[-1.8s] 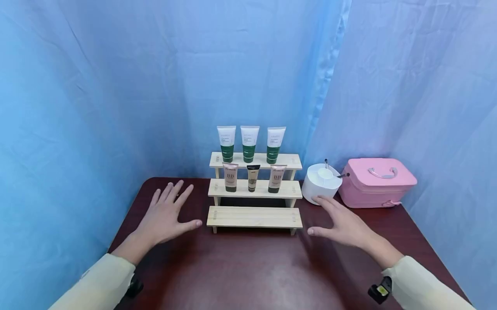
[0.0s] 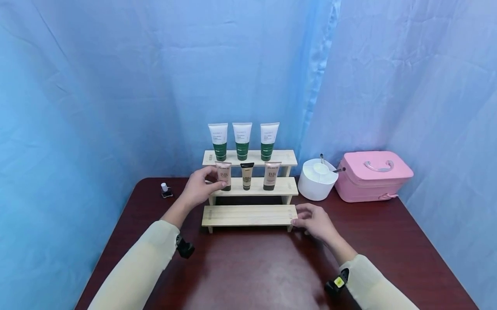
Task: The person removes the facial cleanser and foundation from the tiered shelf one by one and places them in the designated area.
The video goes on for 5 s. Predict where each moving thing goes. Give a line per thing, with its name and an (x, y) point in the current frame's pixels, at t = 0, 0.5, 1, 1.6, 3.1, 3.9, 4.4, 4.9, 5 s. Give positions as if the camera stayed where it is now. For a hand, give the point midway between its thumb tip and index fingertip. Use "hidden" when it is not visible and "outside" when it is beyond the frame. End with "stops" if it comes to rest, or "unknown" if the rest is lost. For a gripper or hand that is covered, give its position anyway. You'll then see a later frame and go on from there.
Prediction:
beige BB cream tube: (224, 177) (218, 176) (189, 191) (182, 221) (185, 229) stops
left hand: (229, 179) (223, 178) (194, 195) (186, 220) (186, 216) (233, 175) (247, 176) stops

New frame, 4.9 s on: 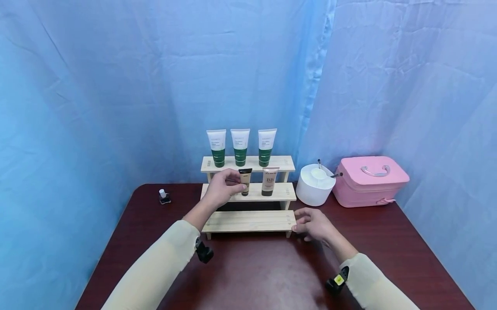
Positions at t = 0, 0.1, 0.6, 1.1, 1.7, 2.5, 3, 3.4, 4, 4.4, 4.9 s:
small gold and black foundation tube: (245, 182) (245, 182) (240, 181) (197, 190) (165, 227) (167, 234) stops
left hand: (248, 181) (248, 181) (244, 180) (203, 187) (171, 220) (171, 227) (169, 228) (168, 223) (224, 189) (259, 183) (269, 182)

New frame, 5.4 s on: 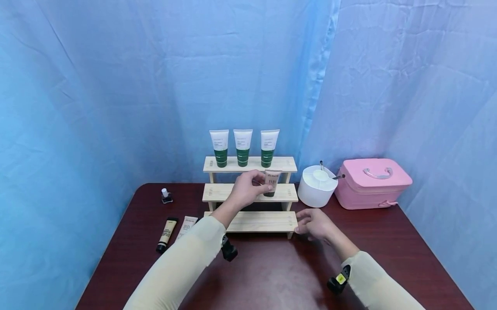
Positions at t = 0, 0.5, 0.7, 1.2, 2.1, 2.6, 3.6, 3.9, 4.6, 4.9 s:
beige BB cream tube: (271, 183) (261, 185) (241, 185) (179, 201) (150, 228) (150, 231) (148, 236) stops
left hand: (274, 183) (264, 184) (245, 184) (185, 198) (154, 223) (152, 227) (150, 221) (164, 188) (217, 149) (222, 146)

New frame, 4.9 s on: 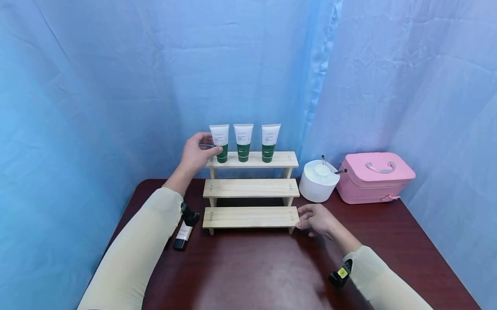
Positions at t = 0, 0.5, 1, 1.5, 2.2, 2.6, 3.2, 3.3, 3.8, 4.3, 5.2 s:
white and green facial cleanser tube: (221, 144) (219, 144) (214, 150) (192, 190) (176, 271) (173, 285) stops
left hand: (222, 142) (222, 143) (216, 150) (195, 186) (181, 262) (177, 273) (177, 274) (176, 274) (175, 275) (179, 235) (242, 145)

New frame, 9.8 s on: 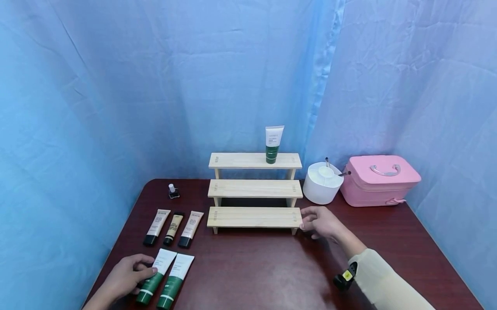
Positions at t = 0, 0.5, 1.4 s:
left hand: (162, 264) (170, 234) (259, 150)

